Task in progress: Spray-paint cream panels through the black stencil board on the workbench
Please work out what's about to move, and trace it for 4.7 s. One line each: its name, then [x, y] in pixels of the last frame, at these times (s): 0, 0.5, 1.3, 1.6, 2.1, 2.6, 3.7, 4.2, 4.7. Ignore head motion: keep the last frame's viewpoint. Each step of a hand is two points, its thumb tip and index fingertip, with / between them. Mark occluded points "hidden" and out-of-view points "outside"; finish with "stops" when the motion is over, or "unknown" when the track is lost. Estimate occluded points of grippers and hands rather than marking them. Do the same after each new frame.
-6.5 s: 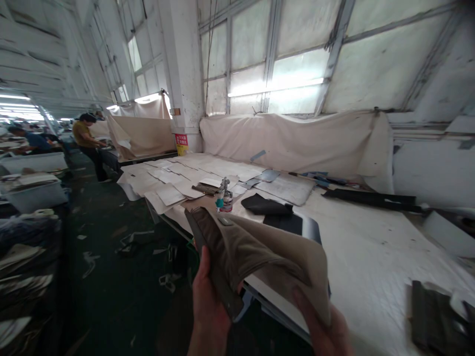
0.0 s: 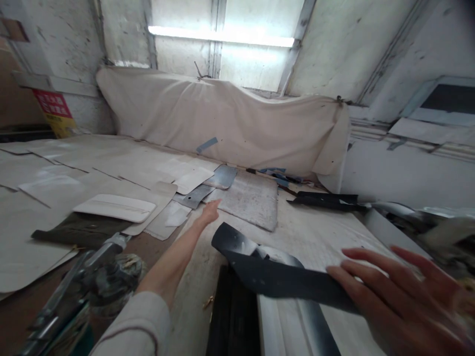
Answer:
cream panel with olive fabric attached: [269, 322] [269, 322] outside [270, 348] [271, 333] [272, 327] [276, 330] [292, 337] [291, 340]
black stencil sheet with white overspray: [278, 277] [259, 245] [229, 209] [231, 206] [234, 201] [232, 199] [232, 207] outside outside
left hand: [232, 205]/[233, 198] [253, 216]/[254, 210] [212, 175]/[207, 171] unknown
right hand: [355, 285]/[320, 269] [344, 262]/[336, 233] outside outside outside/[311, 348] [325, 351]/[318, 335] [317, 353]/[304, 336] [323, 355]/[311, 351] outside/[307, 343]

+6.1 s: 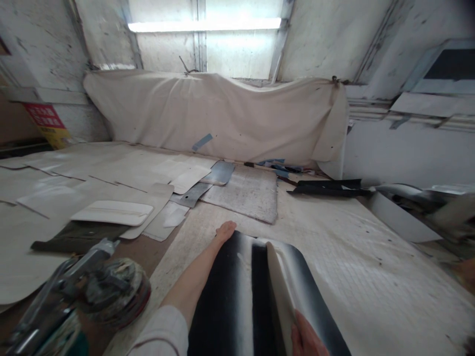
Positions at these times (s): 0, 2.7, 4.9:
cream panel with olive fabric attached: [282, 299] hidden [291, 345]
black stencil sheet with white overspray: [226, 302] [225, 303] outside
left hand: [237, 226]/[234, 226] [239, 232]/[237, 233] outside

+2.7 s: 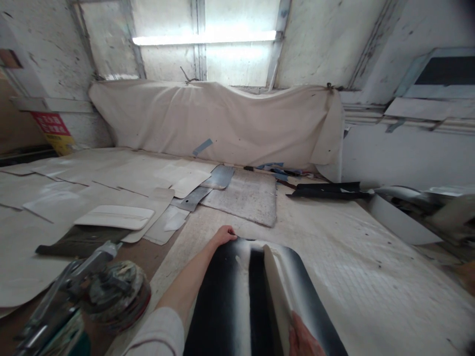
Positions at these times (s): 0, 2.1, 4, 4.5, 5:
black stencil sheet with white overspray: [224, 305] outside hidden hidden outside
left hand: [239, 235]/[236, 235] outside unknown

